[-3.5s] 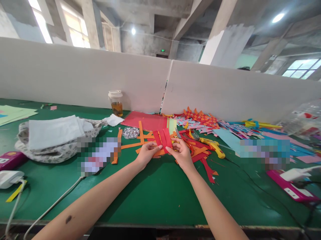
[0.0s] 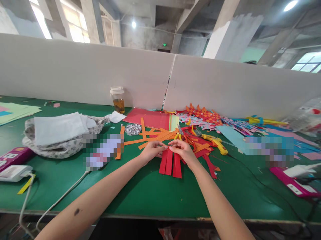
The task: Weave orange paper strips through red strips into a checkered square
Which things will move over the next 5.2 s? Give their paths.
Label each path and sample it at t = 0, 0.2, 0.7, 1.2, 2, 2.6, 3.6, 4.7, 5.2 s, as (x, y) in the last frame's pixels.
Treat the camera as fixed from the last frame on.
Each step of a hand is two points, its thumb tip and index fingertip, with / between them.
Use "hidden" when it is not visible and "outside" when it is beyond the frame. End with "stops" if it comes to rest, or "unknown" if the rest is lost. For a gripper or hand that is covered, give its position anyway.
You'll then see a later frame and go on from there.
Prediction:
bunch of folded red paper strips: (171, 163) (170, 162) (170, 162) (168, 160) (167, 159) (167, 157) (167, 153) (172, 158) (170, 155)
folded orange paper strip: (174, 147) (174, 147) (175, 146) (176, 149) (173, 146) (175, 145) (174, 139) (175, 141) (170, 136)
left hand: (169, 146)/(166, 148) (169, 146)/(165, 148) (169, 147)/(165, 149) (169, 149)/(163, 147) (168, 147)/(162, 145) (167, 145)/(161, 144) (163, 141)/(159, 142) (166, 142)/(165, 143) (163, 140)/(163, 142)
right hand: (170, 147)/(169, 144) (170, 147)/(169, 146) (169, 146)/(170, 149) (173, 142)/(170, 143) (173, 144)/(173, 143) (176, 139)/(176, 140) (170, 143)/(170, 142) (169, 146)/(168, 146) (169, 146)/(168, 148)

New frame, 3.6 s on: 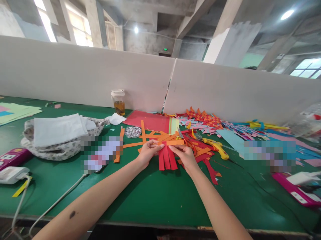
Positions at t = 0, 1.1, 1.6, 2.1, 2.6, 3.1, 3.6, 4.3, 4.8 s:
bunch of folded red paper strips: (167, 157) (172, 162) (170, 159) (167, 152) (167, 153) (168, 156) (169, 158) (171, 157) (171, 155)
folded orange paper strip: (174, 143) (175, 145) (170, 140) (165, 136) (164, 137) (168, 138) stops

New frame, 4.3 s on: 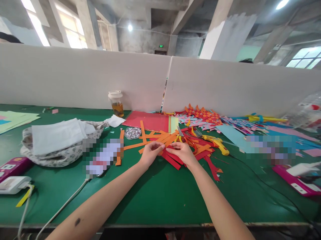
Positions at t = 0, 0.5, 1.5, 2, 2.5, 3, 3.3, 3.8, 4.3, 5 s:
folded orange paper strip: (170, 140) (170, 139) (169, 142) (169, 142) (168, 145) (167, 145) (166, 146) (165, 144) (164, 145) (169, 144)
left hand: (165, 145)/(164, 146) (165, 146)/(162, 143) (167, 149)/(166, 148) (166, 149)/(165, 149) (170, 153)/(167, 151) (168, 150)/(165, 148) (168, 149)/(164, 148) (166, 147)/(162, 148) (166, 148)/(162, 148) (168, 150)/(165, 146)
right hand: (166, 149)/(169, 147) (168, 147)/(170, 145) (167, 152)/(169, 144) (168, 148)/(169, 147) (168, 146)/(171, 148) (167, 146)/(168, 148) (167, 146)/(169, 150) (168, 146)/(170, 149) (169, 144)/(172, 147) (170, 143)/(173, 146)

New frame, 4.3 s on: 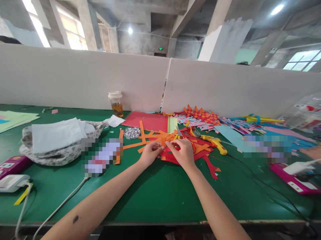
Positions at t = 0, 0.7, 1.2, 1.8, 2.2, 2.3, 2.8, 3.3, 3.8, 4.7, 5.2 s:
bunch of folded red paper strips: (171, 155) (172, 154) (172, 153) (172, 153) (172, 153) (172, 154) (171, 150) (171, 147) (171, 148) (171, 151) (170, 151)
folded orange paper strip: (164, 144) (168, 143) (169, 142) (167, 141) (167, 142) (167, 141) (164, 139) stops
right hand: (168, 143)/(171, 146) (169, 142)/(172, 145) (171, 141)/(173, 144) (171, 142)/(171, 141) (171, 143)/(171, 137) (172, 143)/(172, 136) (172, 142)/(173, 143) (169, 144)/(171, 146) (169, 144)/(171, 147) (172, 141)/(169, 141) (171, 142)/(169, 140)

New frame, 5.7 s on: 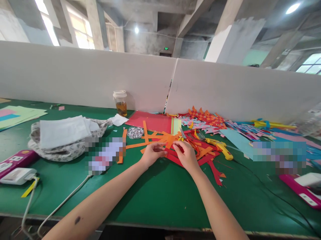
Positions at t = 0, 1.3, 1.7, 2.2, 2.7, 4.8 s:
right hand: (174, 145)/(172, 144) (113, 217)/(114, 218) (170, 141)/(176, 132) (177, 137)/(176, 132) (175, 144)/(175, 136) (157, 181)/(155, 178)

